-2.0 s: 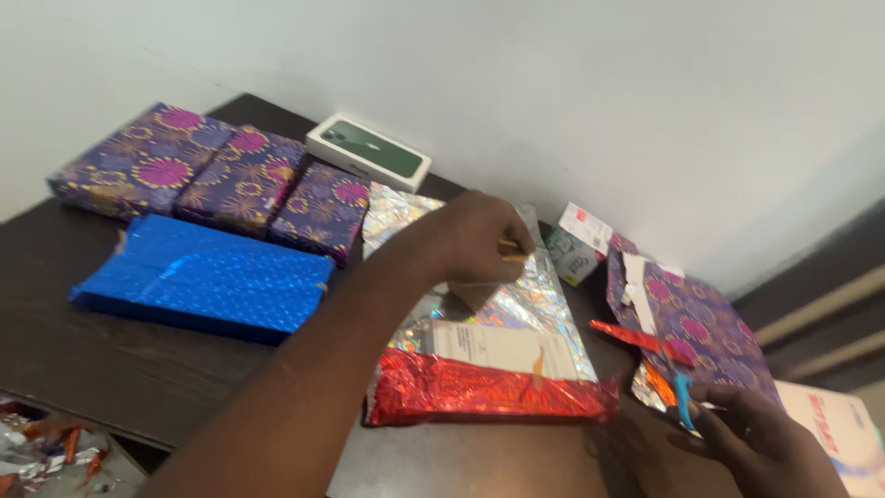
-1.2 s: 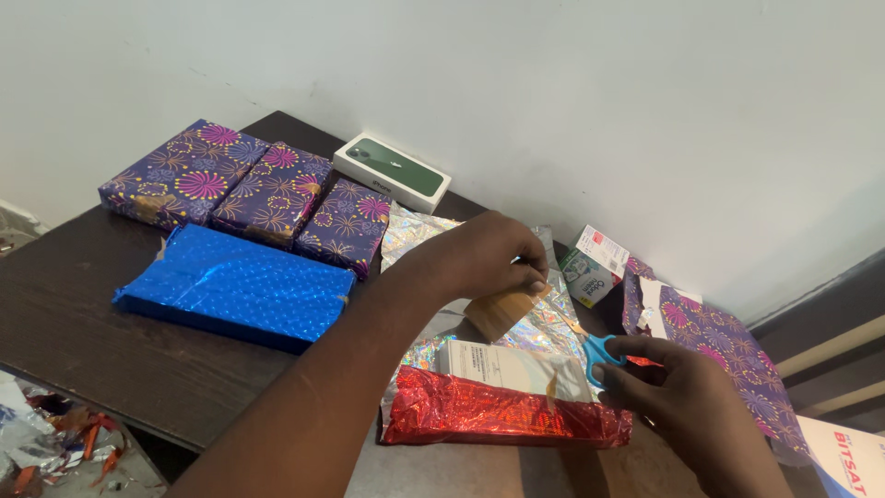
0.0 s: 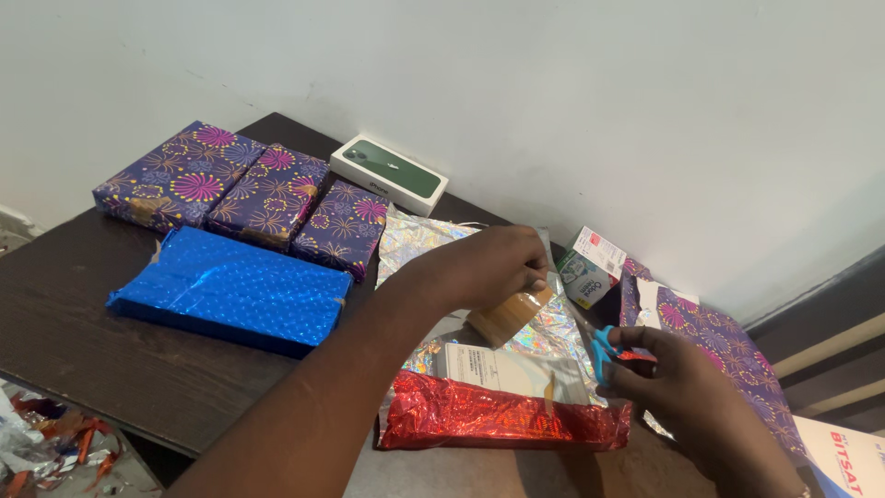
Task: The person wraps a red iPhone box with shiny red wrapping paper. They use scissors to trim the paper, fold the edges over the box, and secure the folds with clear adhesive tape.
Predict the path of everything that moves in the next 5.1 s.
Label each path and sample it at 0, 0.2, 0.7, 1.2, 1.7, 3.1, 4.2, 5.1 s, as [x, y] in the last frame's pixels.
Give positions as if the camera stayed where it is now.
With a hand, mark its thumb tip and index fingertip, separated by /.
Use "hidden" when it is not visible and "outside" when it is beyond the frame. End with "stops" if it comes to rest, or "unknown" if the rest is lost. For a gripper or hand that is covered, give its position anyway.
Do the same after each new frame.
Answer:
blue-handled scissors: [595, 340] [585, 345] [584, 331] [577, 334] [577, 337] [592, 326] [641, 366] [630, 364]
brown tape roll: [507, 313] [509, 314] [506, 318] [507, 321] [509, 318] [524, 329] [525, 317] [524, 316]
left hand: [542, 285]/[536, 275] [545, 287]/[539, 277] [547, 287]/[541, 280] [547, 286]/[543, 280] [538, 290]/[540, 282] [557, 290]/[565, 283] [543, 277]/[548, 272] [547, 260]/[552, 261]
right hand: [608, 373]/[606, 346] [595, 366]/[601, 359] [592, 347]/[593, 345] [577, 358]/[596, 341] [577, 361]/[591, 361] [606, 345]/[637, 359] [648, 392]/[665, 379] [637, 335]/[648, 324]

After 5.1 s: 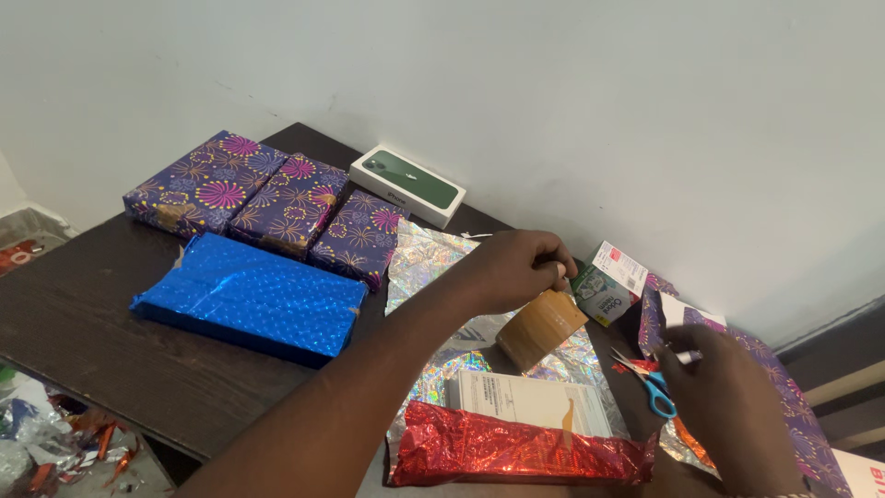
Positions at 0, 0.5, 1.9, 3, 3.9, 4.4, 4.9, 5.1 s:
brown tape roll: [541, 329] [540, 334] [552, 339] [580, 339] [550, 306] [535, 311] stops
small strip of brown tape: hidden hidden hidden hidden [623, 319] [724, 310] [740, 337] [633, 396]
left hand: [566, 271]/[571, 273] [567, 314]/[569, 276] [564, 319]/[567, 291] [568, 328]/[583, 302] [560, 290]/[563, 258] outside outside outside
right hand: [660, 352]/[672, 341] [579, 296]/[585, 302] [591, 309]/[595, 333] [651, 301]/[633, 317] [666, 319]/[640, 331] [764, 332]/[740, 333] [794, 373]/[757, 358] [680, 405]/[653, 416]

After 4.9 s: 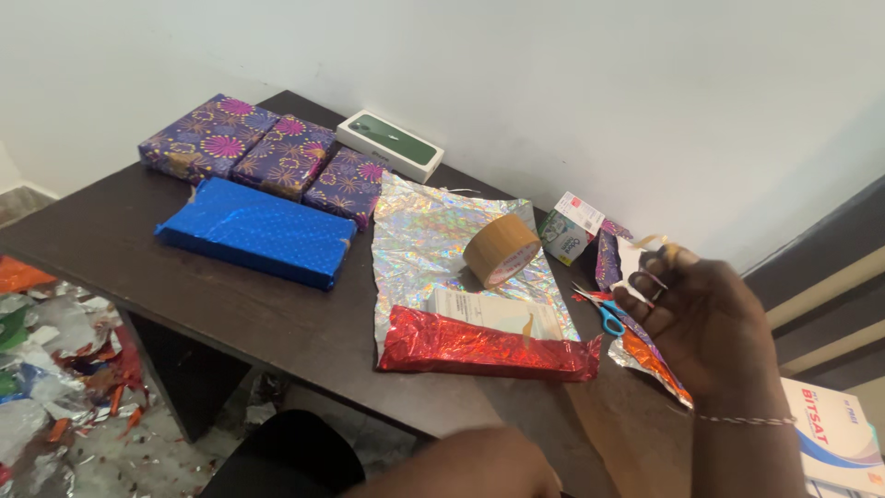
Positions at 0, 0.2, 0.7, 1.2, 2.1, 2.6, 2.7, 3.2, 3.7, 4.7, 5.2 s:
brown tape roll: [502, 250] [502, 250] [502, 250] [502, 250] [502, 250] [502, 250] [502, 250] [502, 250] [502, 250] [510, 252] [533, 252]
small strip of brown tape: [654, 242] [576, 296] [519, 338] [490, 335] [468, 330] [460, 332] [460, 332] [462, 335] [467, 336] [460, 341] [460, 341]
left hand: outside [522, 480]/[510, 451] [507, 350]/[496, 354] [470, 347]/[460, 364] [464, 342]/[428, 369] [462, 324]/[433, 325] [467, 329]/[451, 317] [449, 369]/[439, 309] [457, 347]/[441, 308] [500, 261]/[507, 219] [518, 260]/[533, 225]
right hand: [692, 264]/[667, 256] [610, 298]/[591, 312] [542, 336]/[534, 348] [497, 327]/[511, 338] [474, 329]/[495, 325] [467, 333]/[501, 328] [472, 330]/[493, 327] [466, 333]/[495, 330] [475, 334]/[492, 326] [545, 259]/[540, 226] [560, 256]/[563, 248]

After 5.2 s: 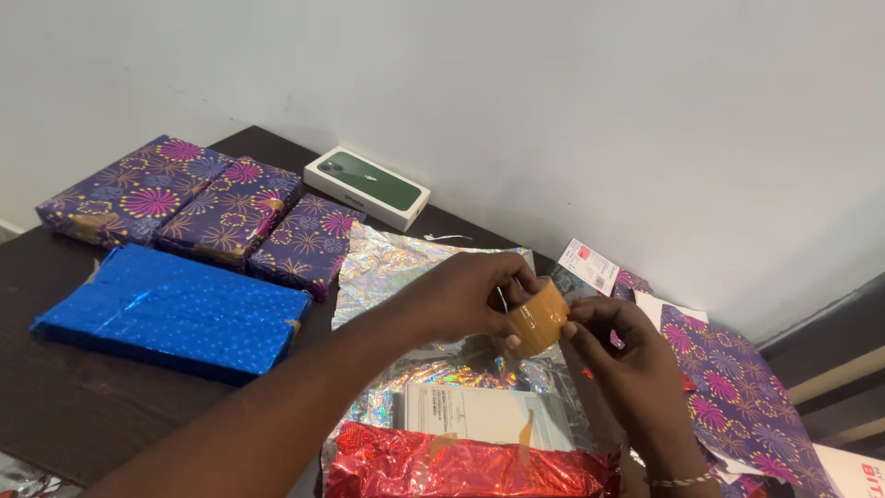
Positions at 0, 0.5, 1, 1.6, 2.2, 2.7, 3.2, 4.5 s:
left hand: [515, 339]/[533, 294] [521, 342]/[533, 299] [524, 345]/[535, 302] [520, 352]/[530, 307] [526, 361]/[535, 314] stops
right hand: [569, 330]/[572, 316] [570, 332]/[572, 327] [571, 332]/[572, 325] [597, 325]/[594, 319] [568, 341]/[578, 333] [568, 343]/[575, 339] [584, 337]/[591, 324] [580, 338]/[590, 331]

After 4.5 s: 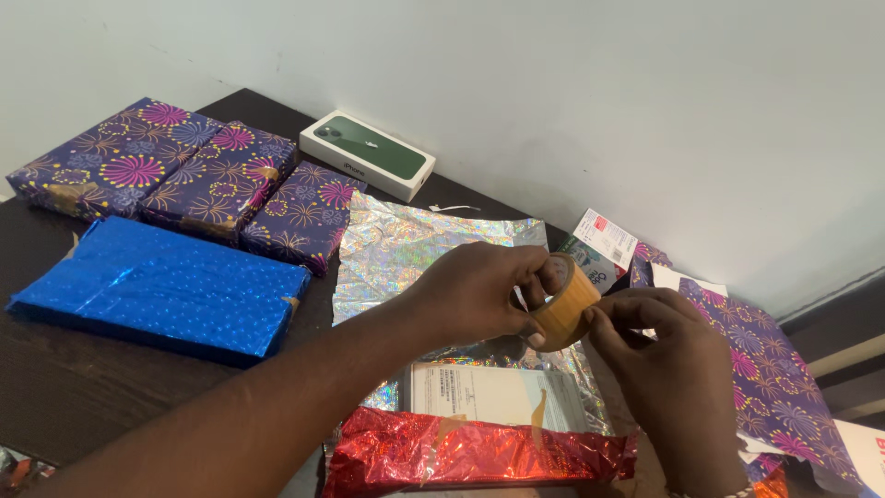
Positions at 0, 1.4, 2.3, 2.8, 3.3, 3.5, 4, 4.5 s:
brown tape roll: [561, 303] [563, 305] [568, 310] [571, 302] [591, 319] [651, 319] [662, 309] [662, 319]
left hand: [537, 343]/[541, 288] [537, 342]/[540, 294] [538, 339]/[547, 294] [551, 308]/[565, 283] [551, 281]/[562, 262] [551, 274]/[555, 267] [527, 242]/[525, 243] [454, 262]/[436, 233]
right hand: [594, 315]/[604, 307] [588, 317]/[601, 312] [614, 312]/[617, 310] [561, 355]/[594, 264] [624, 348]/[625, 298] [651, 319]/[692, 299] [658, 300]/[702, 315] [653, 300]/[726, 274]

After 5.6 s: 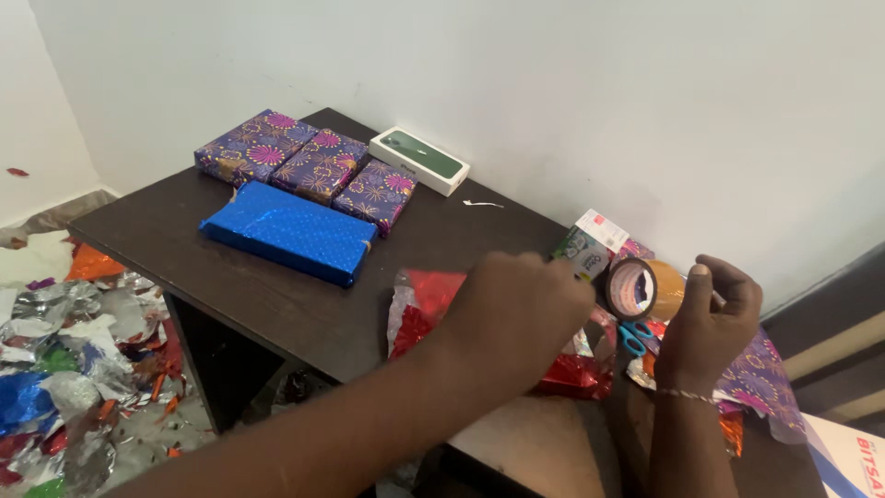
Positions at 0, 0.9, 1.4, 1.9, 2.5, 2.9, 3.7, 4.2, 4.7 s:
shiny red and silver wrapping paper: [491, 339] [498, 374] [498, 385] [496, 387] [495, 391] [492, 398] [498, 396] [498, 402] [499, 392]
left hand: [547, 325]/[555, 319] [479, 473]/[477, 470] outside outside outside outside [497, 399]/[511, 343] [509, 383]/[509, 334] [488, 370]/[490, 312]
right hand: [700, 269]/[703, 265] [610, 458]/[596, 429] [610, 480]/[594, 454] [609, 478]/[591, 455] [605, 477]/[588, 458] [602, 484]/[587, 464] [616, 487]/[599, 463] [618, 372]/[613, 342] [536, 403]/[541, 303]

